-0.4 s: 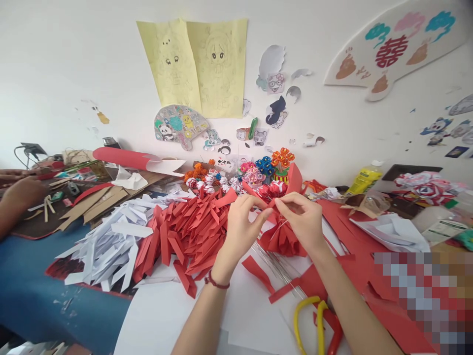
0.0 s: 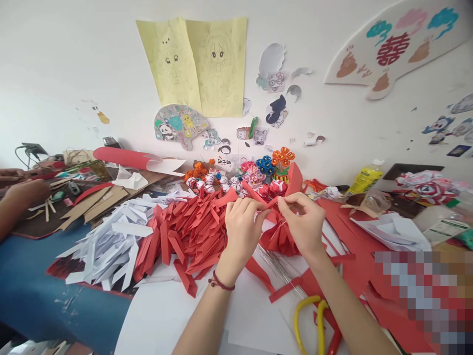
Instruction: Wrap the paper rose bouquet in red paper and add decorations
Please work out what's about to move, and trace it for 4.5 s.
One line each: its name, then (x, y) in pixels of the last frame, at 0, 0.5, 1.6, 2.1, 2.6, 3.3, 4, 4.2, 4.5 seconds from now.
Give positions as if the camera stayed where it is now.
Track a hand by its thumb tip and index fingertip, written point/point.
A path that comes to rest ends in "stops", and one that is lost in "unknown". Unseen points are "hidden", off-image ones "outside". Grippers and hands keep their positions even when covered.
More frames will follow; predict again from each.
large pleated red paper piece: (273, 203) (272, 200) (277, 202) (272, 202) (274, 202) (267, 207) (267, 207) (267, 207) (265, 212)
left hand: (266, 207)/(265, 211) (267, 205)/(265, 209) (276, 214)/(273, 206) (267, 207)/(267, 209) (267, 207)/(266, 210) (272, 209)/(268, 205) (266, 207)/(268, 208) stops
right hand: (279, 198)/(280, 206) (281, 196)/(279, 196) (284, 194)/(283, 197) (280, 197)/(279, 200) (283, 195)/(283, 200) (273, 201)/(272, 203) (269, 205)/(268, 206) stops

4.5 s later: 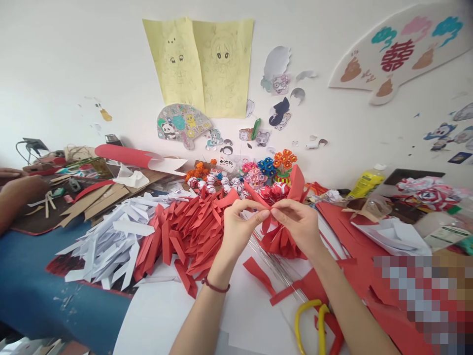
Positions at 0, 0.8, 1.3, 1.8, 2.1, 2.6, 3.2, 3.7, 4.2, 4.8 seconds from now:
large pleated red paper piece: (269, 214) (271, 216) (266, 212) (266, 224) (273, 211) (275, 214) (278, 217) (278, 215) (283, 216) (276, 217)
left hand: (271, 208)/(267, 211) (274, 211)/(274, 214) (260, 205)/(260, 214) (251, 204)/(247, 211) (254, 206)/(252, 212) (257, 209)/(261, 206) (266, 216)/(265, 211) (257, 213)/(253, 214) (262, 217)/(259, 218) (258, 213)/(255, 217)
right hand: (272, 210)/(272, 211) (271, 215)/(273, 217) (270, 208)/(266, 201) (261, 220)/(253, 219) (268, 212)/(265, 202) (269, 214)/(270, 210) (270, 214)/(270, 214) (284, 212)/(268, 199) (269, 221)/(264, 209) (275, 217)/(273, 211)

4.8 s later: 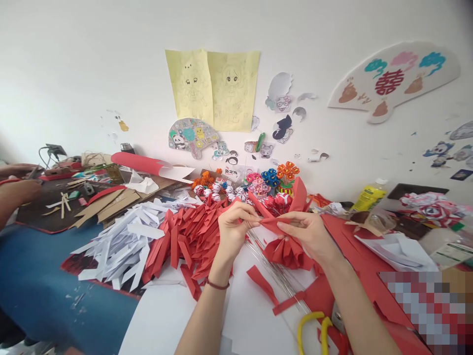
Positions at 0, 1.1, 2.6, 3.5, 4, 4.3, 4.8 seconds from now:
large pleated red paper piece: (279, 225) (281, 225) (322, 280) hidden outside outside outside
small red paper piece: (260, 281) (260, 281) (260, 281) (260, 281) (260, 281) (260, 281) (269, 295)
left hand: (262, 220)/(260, 223) (262, 219)/(260, 223) (293, 272)/(291, 274) unknown
right hand: (278, 225)/(276, 219) (282, 225)/(277, 218) (318, 285)/(301, 262) outside outside outside outside

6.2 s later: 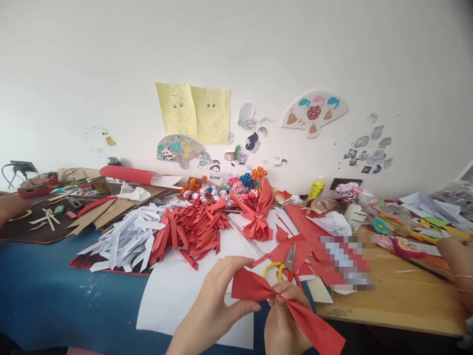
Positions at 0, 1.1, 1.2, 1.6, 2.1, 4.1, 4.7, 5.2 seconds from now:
large pleated red paper piece: (314, 326) (298, 293) (299, 294) (296, 295) (301, 298) hidden (293, 295) (293, 285)
small red paper piece: (251, 286) (252, 291) (254, 291) (249, 294) (248, 290) hidden (245, 287) (234, 252)
left hand: (261, 310)/(255, 265) (252, 284)/(252, 290) (252, 285)/(252, 288) (248, 287)/(250, 284) (238, 284)/(246, 275) (274, 291)/(272, 294) (241, 284)/(238, 274) (231, 251)/(230, 248)
right hand: (280, 292)/(282, 299) (267, 277)/(270, 286) (267, 276)/(270, 286) (266, 276)/(267, 284) (271, 277)/(274, 284) unknown

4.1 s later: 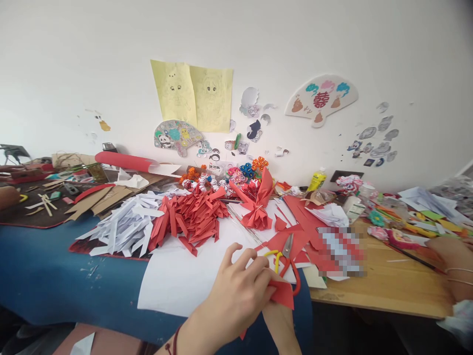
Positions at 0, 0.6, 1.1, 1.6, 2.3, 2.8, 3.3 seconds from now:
large pleated red paper piece: hidden (291, 282) (290, 272) (292, 281) (282, 260) (287, 267) (308, 272)
small red paper piece: hidden (243, 273) (232, 240) (234, 244) stops
left hand: (273, 278)/(270, 280) (240, 271)/(236, 261) (230, 239)/(229, 236) (266, 269)/(268, 269) (271, 274)/(266, 293) (275, 273)/(270, 286) (279, 285)/(285, 291)

